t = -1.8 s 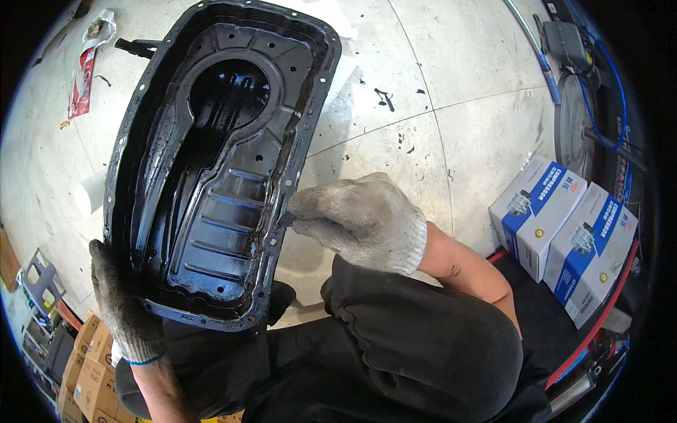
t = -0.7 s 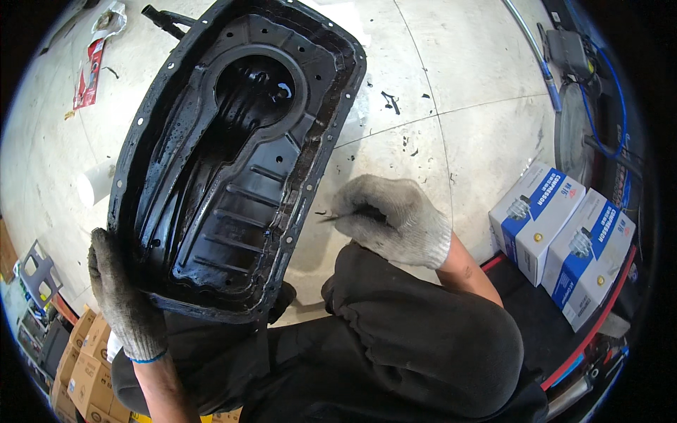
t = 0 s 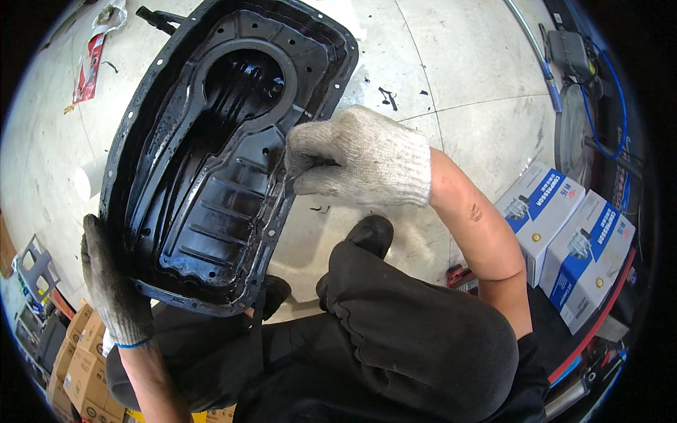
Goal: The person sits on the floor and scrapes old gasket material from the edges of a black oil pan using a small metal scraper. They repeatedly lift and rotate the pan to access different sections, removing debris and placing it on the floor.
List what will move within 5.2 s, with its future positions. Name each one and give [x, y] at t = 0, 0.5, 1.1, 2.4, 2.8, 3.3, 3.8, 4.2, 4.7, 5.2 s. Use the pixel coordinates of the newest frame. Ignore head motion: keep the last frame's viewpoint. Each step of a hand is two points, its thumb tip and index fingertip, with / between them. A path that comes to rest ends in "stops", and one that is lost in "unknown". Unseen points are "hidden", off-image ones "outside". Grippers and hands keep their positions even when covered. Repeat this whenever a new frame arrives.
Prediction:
black oil pan: [222, 150] [217, 155] [217, 155] [219, 152] [223, 151] [213, 126] [229, 148] [222, 153] stops
small metal scraper blade: [291, 184] [276, 202] [276, 208] [312, 218] [287, 188] [289, 193] [291, 197] [293, 199] [285, 211] [310, 236]
left hand: [108, 234]/[94, 216] [109, 237]/[94, 215] [93, 225]/[114, 214] [94, 223]/[117, 210] [94, 222]/[110, 209] [88, 221]/[100, 209] [88, 221]/[98, 209] [85, 220]/[100, 209] [90, 225]/[95, 210] [87, 220]/[99, 209]
right hand: [302, 183]/[303, 168] [287, 202]/[291, 186] [293, 216]/[297, 200] [321, 218]/[328, 207] [304, 182]/[298, 170] [275, 229]/[272, 213] [357, 226]/[324, 219] [309, 206]/[311, 192] [300, 222]/[301, 207] [320, 235]/[315, 221]

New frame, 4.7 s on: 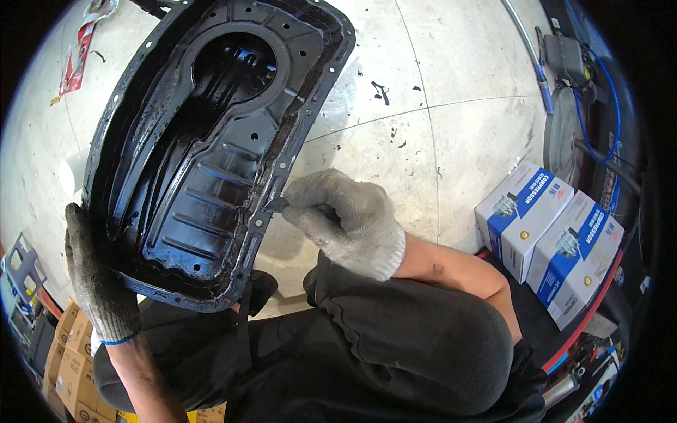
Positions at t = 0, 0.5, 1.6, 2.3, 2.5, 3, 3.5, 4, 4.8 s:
black oil pan: [208, 146] [210, 146] [207, 147] [202, 142] [203, 142] [207, 138] [214, 138] [218, 136] [218, 132]
small metal scraper blade: [276, 205] [300, 232] [291, 192] [314, 100] [297, 128] [316, 96] [314, 127] [310, 158] [331, 126]
left hand: [73, 222]/[79, 205] [70, 216]/[83, 204] [77, 220]/[96, 204] [84, 219]/[109, 201] [84, 219]/[109, 200] [86, 221]/[105, 204] [78, 227]/[98, 215] [80, 230]/[93, 222] [76, 221]/[86, 213]
right hand: [291, 217]/[292, 201] [311, 231]/[306, 216] [305, 201]/[306, 178] [328, 118]/[329, 101] [315, 140]/[315, 122] [328, 102]/[334, 92] [328, 136]/[333, 126] [316, 167]/[324, 156] [349, 134]/[341, 116]

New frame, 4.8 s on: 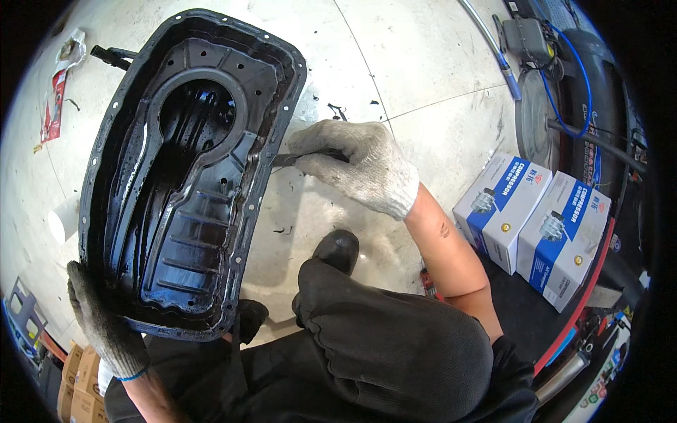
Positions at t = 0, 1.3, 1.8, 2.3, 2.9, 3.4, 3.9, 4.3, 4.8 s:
small metal scraper blade: [285, 160] [250, 183] [244, 207] [307, 224] [309, 117] [284, 123] [284, 142] [293, 144] [288, 130]
left hand: [70, 271]/[79, 261] [70, 266]/[75, 251] [70, 269]/[75, 258] [73, 269]/[83, 256] [75, 267]/[78, 258] [74, 272]/[80, 261] [72, 283]/[74, 275] [71, 277]/[74, 267] [72, 274]/[76, 259]
right hand: [302, 165]/[293, 148] [265, 173]/[254, 166] [254, 198]/[269, 167] [320, 241]/[330, 218] [320, 123]/[316, 115] [292, 123]/[292, 122] [295, 145]/[300, 163] [300, 146]/[305, 157] [294, 130]/[304, 124]

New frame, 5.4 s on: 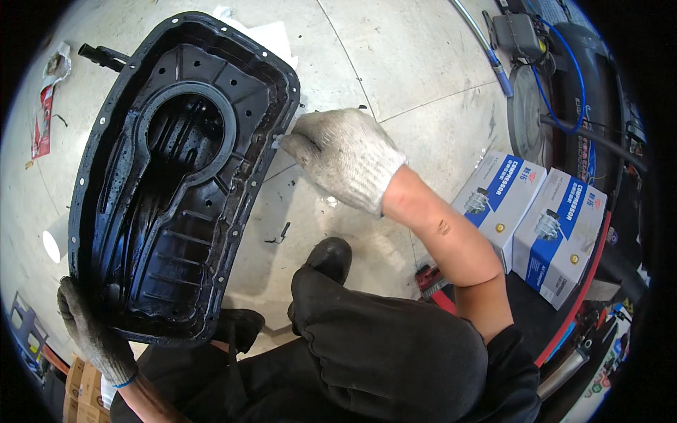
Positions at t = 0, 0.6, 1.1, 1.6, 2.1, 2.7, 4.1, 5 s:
black oil pan: [176, 182] [176, 178] [179, 180] [164, 175] [168, 148] [175, 147] [182, 154] [182, 153]
small metal scraper blade: [278, 142] [272, 147] [275, 151] [242, 149] [233, 133] [223, 163] [259, 239] [267, 227]
left hand: [74, 291]/[67, 275] [63, 289]/[64, 276] [64, 283]/[66, 266] [65, 260]/[75, 247] [68, 223]/[79, 212] [75, 222]/[82, 212] [67, 230]/[75, 220] [65, 234]/[75, 223]
right hand: [287, 142]/[304, 150] [277, 145]/[283, 141] [283, 153]/[290, 141] [250, 150]/[255, 137] [242, 129]/[241, 113] [242, 159]/[235, 145] [274, 233]/[269, 228] [264, 231]/[272, 215]

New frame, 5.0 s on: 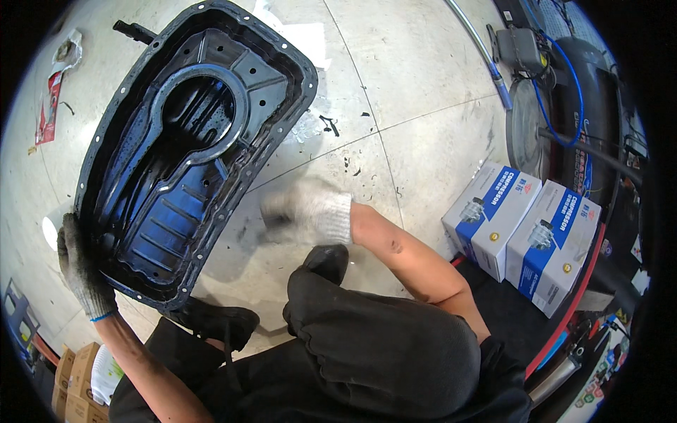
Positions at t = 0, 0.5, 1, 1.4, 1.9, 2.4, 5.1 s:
black oil pan: [187, 151] [182, 150] [186, 159] [187, 157] [175, 144] [195, 163] hidden
small metal scraper blade: [269, 227] [334, 109] [314, 116] [296, 186] [308, 128] [315, 149] [260, 126]
left hand: [66, 223]/[76, 213] [70, 224]/[77, 214] [71, 241]/[80, 231] [69, 241]/[74, 229] [54, 200]/[63, 192] [69, 250]/[74, 244] unknown
right hand: [265, 230]/[274, 216] [340, 110]/[339, 117] [320, 120]/[326, 128] [310, 174]/[310, 173] [324, 138]/[323, 134] [317, 156]/[301, 172] [288, 116]/[276, 114]

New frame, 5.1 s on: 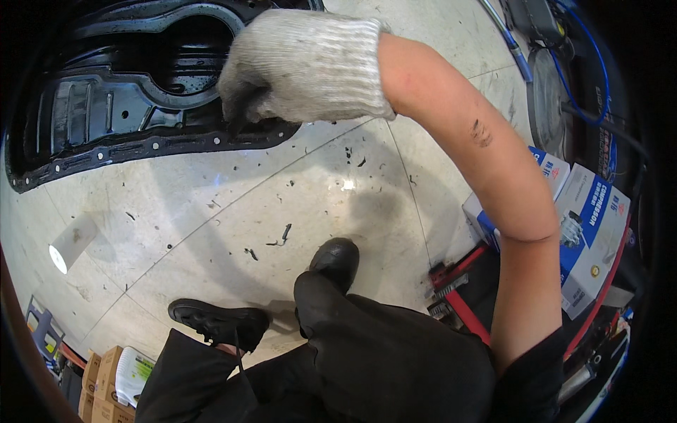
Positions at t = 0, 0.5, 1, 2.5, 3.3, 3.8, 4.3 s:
black oil pan: hidden hidden [182, 96] [166, 132] [222, 173] [245, 157] [250, 163]
small metal scraper blade: [234, 129] [294, 144] [336, 91] [325, 146] [280, 48] [246, 19] [222, 27]
right hand: [264, 113]/[251, 112] [325, 149]/[317, 137] [349, 94]/[350, 92] [329, 169]/[334, 149] [285, 66]/[292, 62] [266, 19]/[257, 12] [240, 21]/[239, 12]

